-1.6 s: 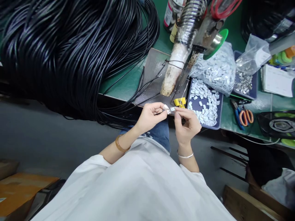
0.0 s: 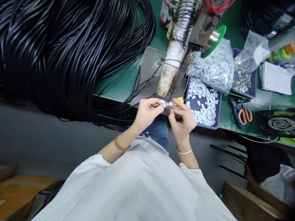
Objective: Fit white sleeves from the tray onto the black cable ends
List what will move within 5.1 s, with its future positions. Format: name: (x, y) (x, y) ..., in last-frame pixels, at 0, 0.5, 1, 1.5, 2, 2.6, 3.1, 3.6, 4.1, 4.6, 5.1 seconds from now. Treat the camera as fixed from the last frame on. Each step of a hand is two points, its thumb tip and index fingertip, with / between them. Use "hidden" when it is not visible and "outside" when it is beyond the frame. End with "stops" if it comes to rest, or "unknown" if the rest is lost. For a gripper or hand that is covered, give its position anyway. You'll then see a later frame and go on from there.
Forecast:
black cable end: (156, 105) (157, 103) (157, 105) (157, 104) (157, 107) (156, 112) (157, 106) (157, 108) (158, 124) hidden hidden
small white sleeve: (171, 104) (172, 102) (170, 104) (170, 103) (171, 105) (171, 110) (171, 105) (171, 106) (169, 127) hidden hidden
left hand: (169, 105)/(167, 108) (168, 103)/(167, 105) (167, 106)/(168, 106) (167, 105)/(166, 107) (167, 107)/(167, 108) (167, 112)/(165, 115) (168, 107)/(166, 110) (166, 108)/(166, 110) (156, 121)/(163, 118) (160, 113)/(162, 114) (171, 117)/(166, 115)
right hand: (171, 111)/(171, 112) (171, 109)/(171, 111) (170, 110)/(170, 109) (171, 109)/(171, 108) (171, 111)/(171, 111) (177, 114)/(178, 114) (173, 110)/(173, 111) (183, 110)/(184, 110) (202, 107)/(204, 109) (195, 102)/(195, 105) (173, 113)/(172, 112)

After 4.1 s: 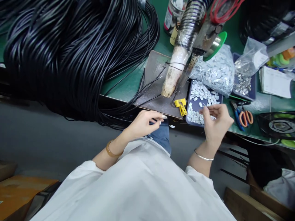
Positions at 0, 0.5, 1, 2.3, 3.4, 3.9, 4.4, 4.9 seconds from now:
black cable end: hidden (157, 112) (161, 114) (163, 114) (159, 108) (161, 106) stops
small white sleeve: hidden hidden (174, 109) (171, 109) (172, 108) (173, 105) stops
left hand: (160, 120)/(167, 118) (164, 113)/(165, 114) (175, 116)/(170, 115) (178, 118)/(170, 120) (173, 109)/(169, 111) (174, 106)/(170, 108) (171, 104)/(171, 106) (171, 105)/(171, 106)
right hand: (205, 108)/(207, 110) (198, 103)/(197, 106) (177, 112)/(176, 112) (174, 115)/(171, 113) (177, 116)/(177, 115) (175, 112)/(176, 112) (174, 110)/(174, 109) (174, 110)/(175, 110)

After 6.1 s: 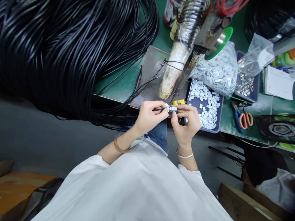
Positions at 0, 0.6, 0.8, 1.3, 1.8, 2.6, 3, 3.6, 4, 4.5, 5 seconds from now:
bunch of black cable ends: (141, 84) (141, 84) (141, 84) (138, 87) (113, 85) (153, 107) (161, 114) (157, 110) (157, 109) (157, 106) (156, 103)
small white sleeve: (174, 109) (173, 109) (174, 115) hidden hidden hidden hidden hidden hidden hidden hidden
small white sleeve: hidden hidden hidden hidden hidden hidden (173, 114) (178, 113) (175, 111) (170, 108) (173, 104)
left hand: (167, 110)/(169, 111) (167, 111)/(169, 111) (168, 117)/(170, 120) (134, 99)/(133, 92) (120, 99)/(126, 109) (164, 118)/(161, 116) (172, 123)/(170, 119) (169, 117)/(167, 117) (169, 114)/(167, 115) (169, 110)/(166, 114) (167, 106)/(166, 110)
right hand: (174, 112)/(175, 117) (173, 113)/(175, 117) (194, 114)/(194, 116) (199, 119)/(203, 119) (204, 108)/(206, 111) (200, 113)/(203, 119) (174, 118)/(174, 118) (180, 120)/(179, 118) (180, 120)/(178, 119) (172, 118)/(171, 121) (172, 115)/(171, 119)

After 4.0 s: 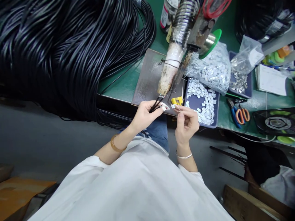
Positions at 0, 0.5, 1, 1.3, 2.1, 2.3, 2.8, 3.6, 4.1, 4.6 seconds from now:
bunch of black cable ends: (156, 105) (157, 102) (156, 99) (156, 101) (158, 103) (157, 104) (156, 103) (159, 107) (147, 88) (167, 117)
small white sleeve: (173, 106) (169, 104) (172, 100) (170, 102) (171, 105) (169, 105) (169, 105) (171, 108) hidden hidden
left hand: (168, 109)/(166, 110) (168, 105)/(165, 109) (166, 102)/(165, 106) (166, 104)/(166, 106) (166, 107)/(166, 110) (164, 107)/(164, 110) (164, 105)/(169, 106) (166, 110)/(165, 114) (156, 97)/(150, 95) (168, 117)/(171, 122)
right hand: (178, 114)/(177, 113) (171, 113)/(170, 115) (171, 110)/(170, 113) (171, 111)/(171, 112) (171, 110)/(170, 108) (171, 110)/(169, 109) (171, 109)/(170, 110) (181, 112)/(179, 112) (205, 106)/(205, 108) (198, 105)/(200, 107)

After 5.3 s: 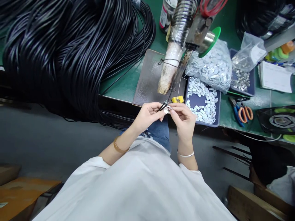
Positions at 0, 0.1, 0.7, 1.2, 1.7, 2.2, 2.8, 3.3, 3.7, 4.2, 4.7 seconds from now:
bunch of black cable ends: (163, 107) (163, 107) (162, 111) (156, 107) (157, 107) (157, 106) (156, 105) (157, 101) (156, 97) (157, 99) (158, 101)
small white sleeve: (169, 107) (169, 107) (169, 108) (168, 107) (168, 104) (171, 108) (173, 105) (171, 104) (172, 99) (171, 100) (171, 104)
left hand: (173, 114)/(167, 114) (174, 115)/(167, 114) (171, 117)/(166, 122) (167, 110)/(165, 110) (167, 109)/(162, 112) (169, 110)/(167, 111) (167, 109)/(166, 110) (168, 105)/(166, 107) (168, 101)/(167, 102) (167, 102)/(166, 105) (167, 106)/(166, 107)
right hand: (170, 110)/(169, 110) (171, 110)/(169, 110) (171, 112)/(169, 113) (170, 110)/(169, 110) (168, 114)/(165, 112) (173, 112)/(173, 111) (176, 111)/(177, 109) (171, 112)/(171, 112) (171, 107)/(171, 107) (171, 107)/(170, 106) (205, 108)/(206, 106)

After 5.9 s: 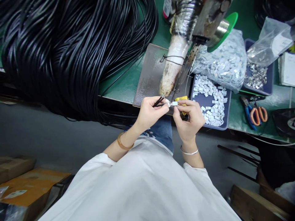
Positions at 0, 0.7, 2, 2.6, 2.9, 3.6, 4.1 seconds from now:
bunch of black cable ends: (159, 102) (161, 112) (159, 111) (161, 115) (160, 114) (158, 109) (159, 106)
small white sleeve: (174, 104) (176, 113) hidden hidden hidden hidden hidden
small white sleeve: hidden hidden (178, 110) (172, 110) (171, 110) (171, 109) (172, 105)
left hand: (169, 106)/(169, 107) (170, 112)/(166, 120) (174, 114)/(169, 115) (176, 117)/(168, 123) (174, 118)/(167, 123) (172, 113)/(169, 113) (171, 107)/(169, 109)

